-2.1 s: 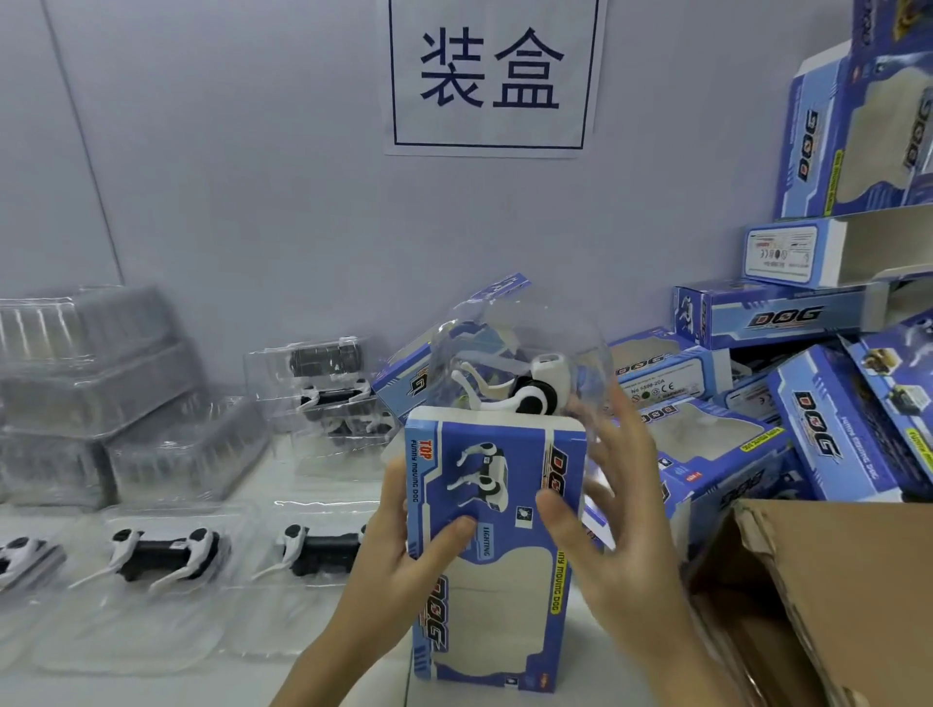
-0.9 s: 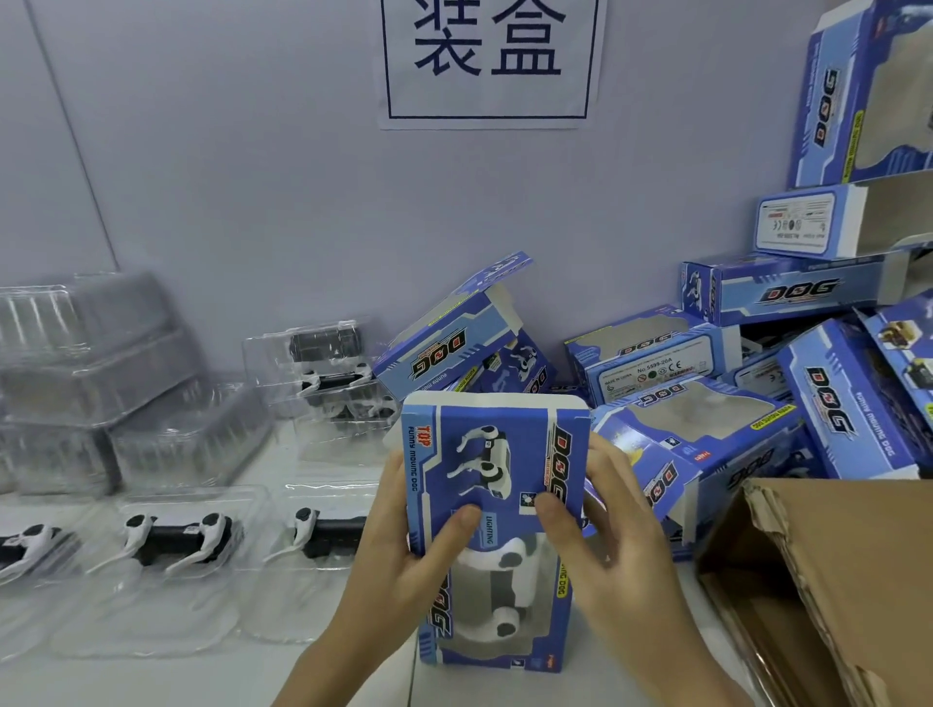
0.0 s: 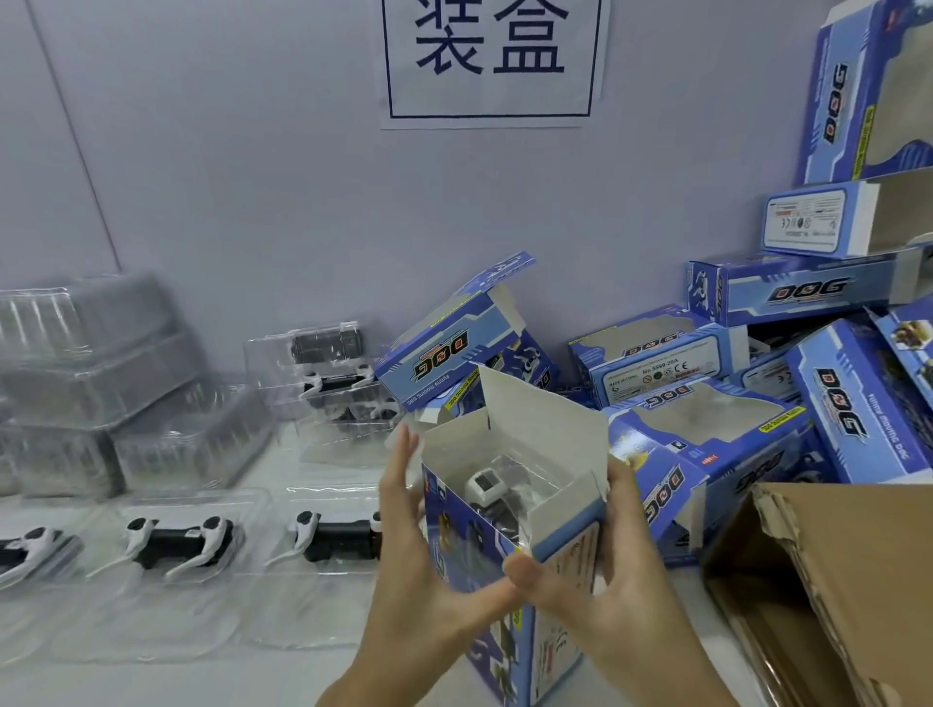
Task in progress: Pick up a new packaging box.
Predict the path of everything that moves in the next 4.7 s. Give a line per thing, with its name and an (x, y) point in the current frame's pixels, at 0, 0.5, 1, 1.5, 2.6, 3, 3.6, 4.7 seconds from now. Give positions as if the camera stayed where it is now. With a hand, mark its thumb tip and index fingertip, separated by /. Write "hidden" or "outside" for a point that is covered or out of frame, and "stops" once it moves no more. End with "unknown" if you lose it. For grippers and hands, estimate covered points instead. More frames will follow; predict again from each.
blue DOG packaging box: (518, 561) (556, 569) (553, 575) (554, 574) (555, 574) (550, 575) (550, 578) (549, 570)
toy dog in clear tray: (503, 503) (546, 502) (543, 506) (541, 502) hidden hidden hidden hidden
left hand: (544, 572)/(424, 422) (507, 534)/(491, 455) (503, 539)/(495, 450) (495, 525)/(484, 448) (509, 508)/(498, 458) (491, 487)/(510, 475) (520, 504)/(522, 497) (511, 528)/(504, 514)
right hand: (508, 592)/(586, 446) (629, 502)/(634, 451) (626, 482)/(608, 496) (614, 485)/(630, 399) (655, 480)/(583, 455) (604, 480)/(587, 443) (616, 492)/(593, 471) (594, 493)/(610, 418)

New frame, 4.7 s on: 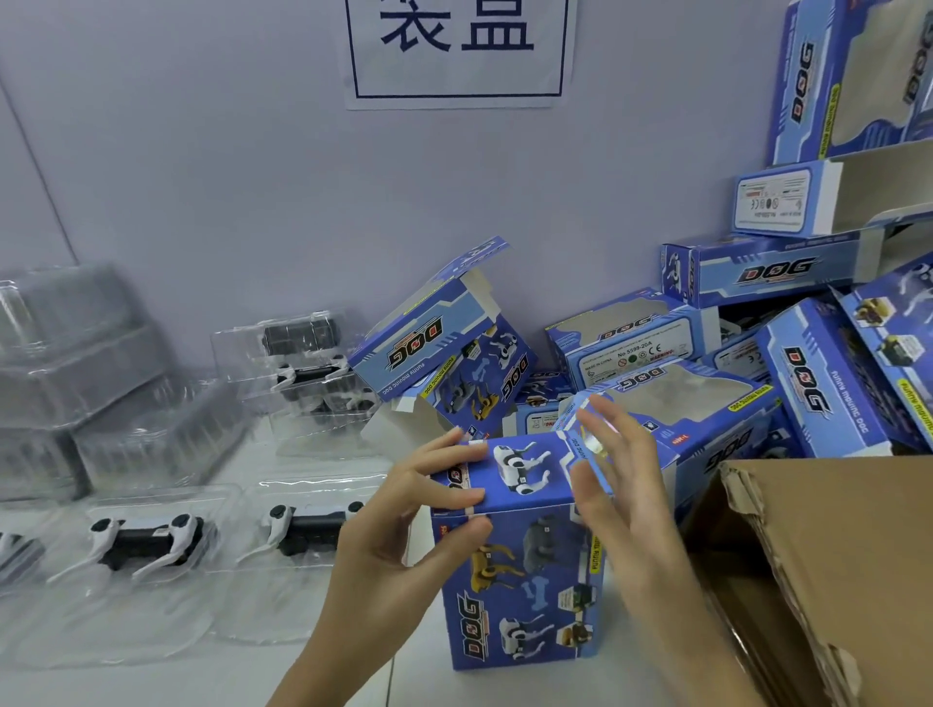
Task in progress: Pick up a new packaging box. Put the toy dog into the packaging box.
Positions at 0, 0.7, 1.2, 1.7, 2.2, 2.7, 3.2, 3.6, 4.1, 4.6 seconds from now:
blue DOG packaging box: (519, 554) (471, 453) (419, 496) (441, 473) (445, 476) outside hidden hidden hidden hidden
toy dog in clear tray: hidden hidden (434, 469) (443, 461) (448, 463) outside hidden hidden hidden hidden
blue DOG packaging box: (685, 426) (685, 426) (685, 426) (685, 426) (685, 426) (685, 426) (660, 425) (641, 427) (581, 385) (444, 470)
left hand: (481, 513)/(475, 500) (381, 450)/(356, 407) (367, 476)/(346, 446) (357, 475)/(378, 429) (363, 477)/(389, 472) (324, 431)/(385, 444) (413, 516)/(396, 474) (404, 531)/(407, 483) (484, 549)/(452, 437) (523, 569)/(441, 470)
right hand: (562, 475)/(581, 401) (452, 546)/(520, 443) (397, 584)/(409, 484) (525, 485)/(537, 422) (530, 490)/(528, 430) outside/(895, 477) (592, 478)/(610, 430) (569, 499)/(591, 380) (566, 426)/(615, 336) (533, 469)/(515, 446)

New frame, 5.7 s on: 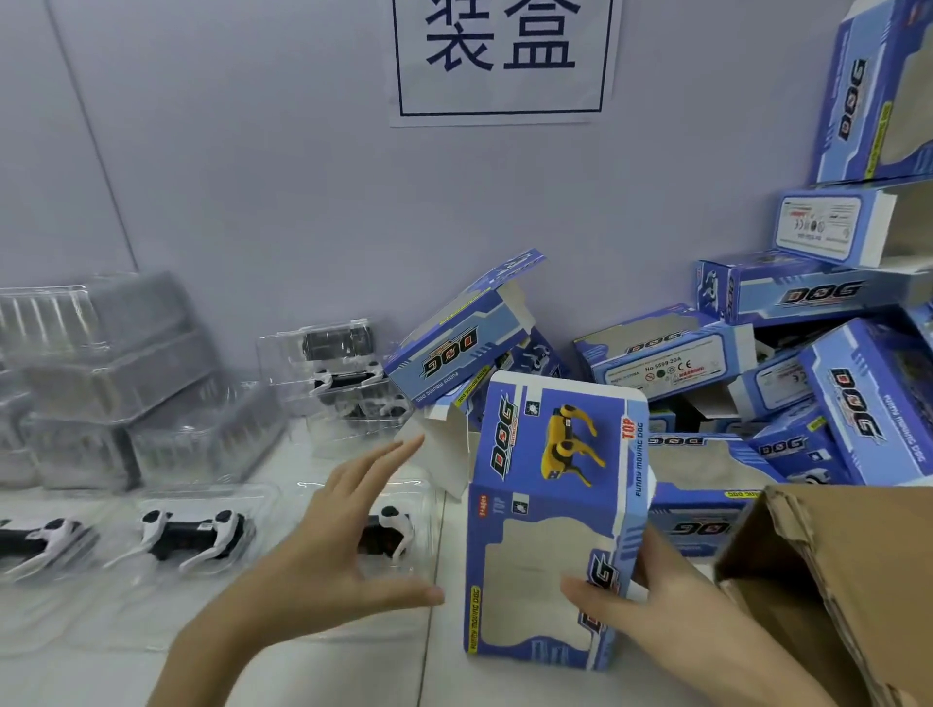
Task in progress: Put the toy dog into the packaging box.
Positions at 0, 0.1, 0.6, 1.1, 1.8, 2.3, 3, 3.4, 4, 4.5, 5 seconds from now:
blue DOG packaging box: (554, 525) (553, 524) (552, 530) (552, 530) (552, 530) (548, 527) (556, 527) (547, 528) (550, 529) (535, 505) (553, 548)
toy dog in clear tray: (364, 542) (364, 542) (359, 479) (428, 297) (649, 280) (620, 304) (629, 354) (535, 355) (545, 584) (542, 545) (547, 475)
left hand: (442, 603)/(422, 437) (409, 629)/(408, 471) (409, 522)/(386, 441) (490, 349)/(413, 257) (542, 395)/(478, 290) (546, 502)/(530, 428) (541, 498)/(486, 408) (535, 488)/(474, 411) (539, 491)/(488, 418) (536, 471)/(504, 431) (458, 451)/(499, 447)
right hand: (562, 578)/(583, 513) (561, 580)/(586, 517) (642, 490)/(650, 414) (646, 377)/(673, 319) (717, 256)/(682, 262) (677, 290)/(654, 296) (607, 373)/(553, 318) (508, 366)/(492, 333) (615, 424)/(590, 467) (633, 461)/(666, 410) (480, 558)/(600, 417)

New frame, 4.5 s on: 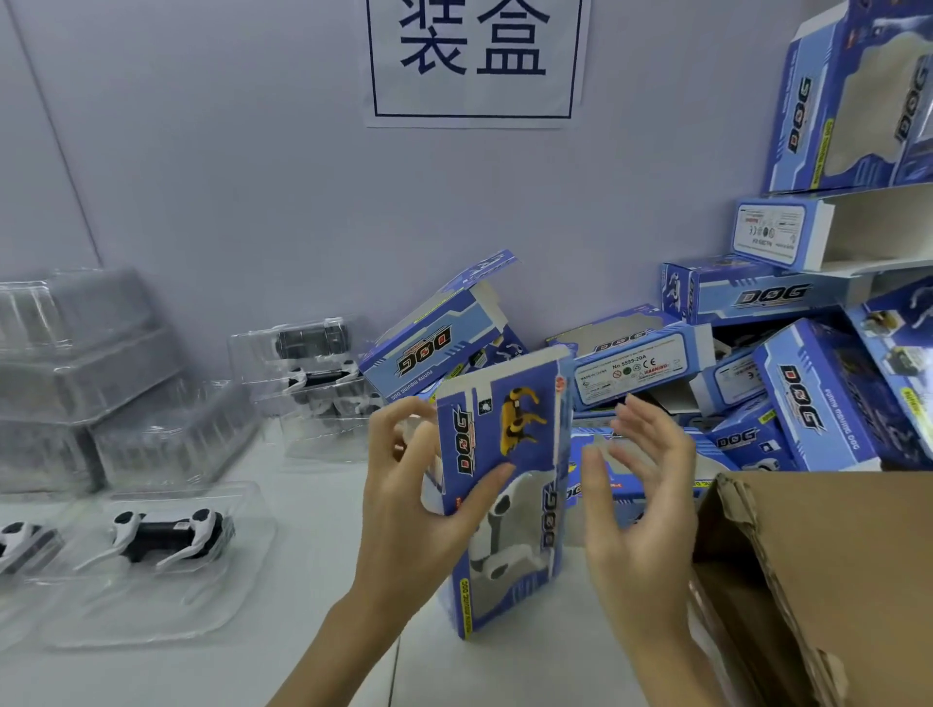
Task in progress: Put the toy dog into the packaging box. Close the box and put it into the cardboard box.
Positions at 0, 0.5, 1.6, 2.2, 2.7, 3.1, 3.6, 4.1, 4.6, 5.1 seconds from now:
blue DOG packaging box: (503, 496) (519, 535) (516, 545) (509, 548) (511, 548) (516, 546) (508, 544) stops
toy dog in clear tray: (507, 532) (512, 466) (512, 473) (512, 484) hidden hidden hidden hidden hidden hidden
left hand: (503, 463)/(474, 426) (428, 445)/(469, 441) (472, 463)/(467, 422) (479, 453)/(474, 399) (474, 460)/(486, 434) (478, 455)/(484, 460) (484, 443)/(480, 436) (494, 460)/(484, 459) (466, 455)/(484, 454) (456, 471)/(438, 476)
right hand: (594, 452)/(625, 403) (449, 547)/(564, 411) (579, 476)/(580, 417) (573, 465)/(551, 462) (558, 451)/(584, 444) (586, 467)/(540, 472) (557, 457)/(534, 441) (552, 474)/(537, 445) (560, 475)/(561, 437) (548, 473)/(569, 428)

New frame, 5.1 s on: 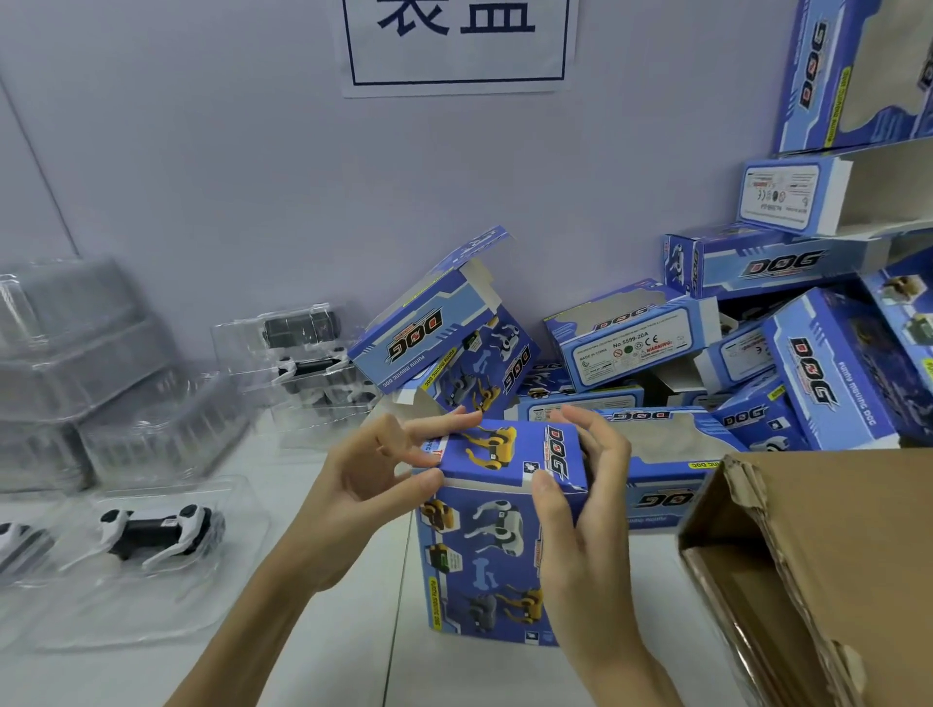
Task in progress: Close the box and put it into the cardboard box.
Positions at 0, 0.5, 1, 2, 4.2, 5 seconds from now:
blue DOG packaging box: (499, 534) (501, 533) (514, 533) (485, 506) hidden hidden
blue DOG packaging box: (663, 464) (663, 464) (663, 464) (663, 464) (663, 464) (611, 458)
left hand: (443, 461)/(426, 467) (460, 463)/(446, 452) (480, 470)/(463, 477) (563, 567)/(555, 518) unknown
right hand: (541, 461)/(563, 412) (531, 453)/(550, 423) (571, 458)/(565, 424) (534, 473)/(551, 467) unknown

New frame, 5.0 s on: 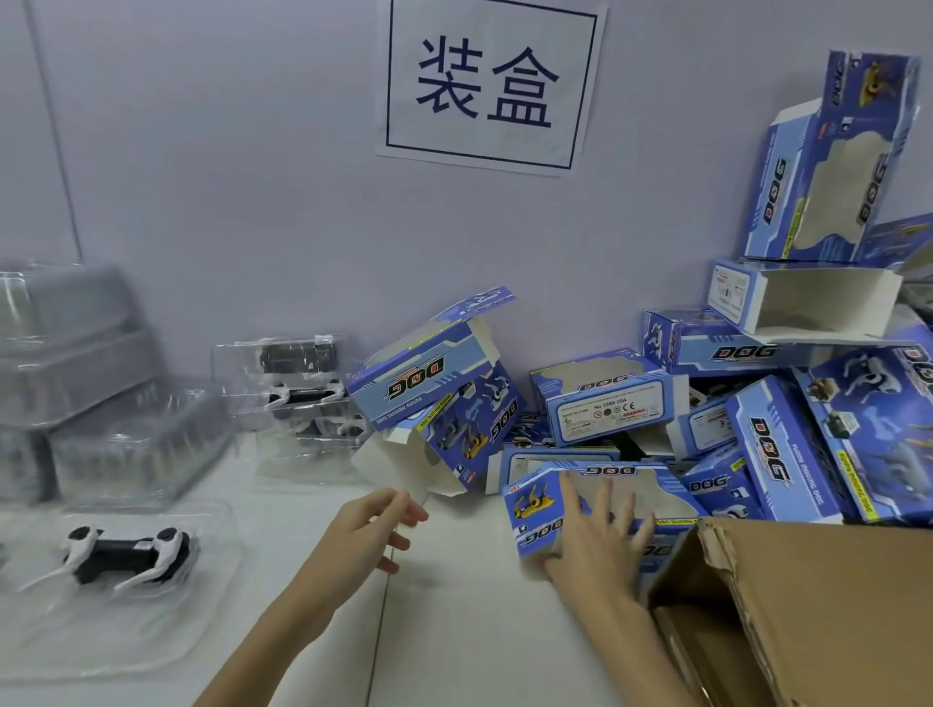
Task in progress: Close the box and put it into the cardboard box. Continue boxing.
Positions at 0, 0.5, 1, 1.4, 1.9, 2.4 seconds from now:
blue DOG packaging box: (605, 513) (529, 474) (531, 495) (511, 505) (475, 540) (481, 528)
left hand: (404, 488)/(425, 519) (447, 565)/(462, 526) (561, 608)/(478, 460) (475, 548)/(454, 484) (434, 489)/(409, 432) (297, 520)/(226, 466)
right hand: (537, 548)/(574, 457) (508, 507)/(541, 444) (576, 485)/(573, 472) (572, 492)/(594, 465) (481, 601)/(502, 512) (486, 597)/(514, 514)

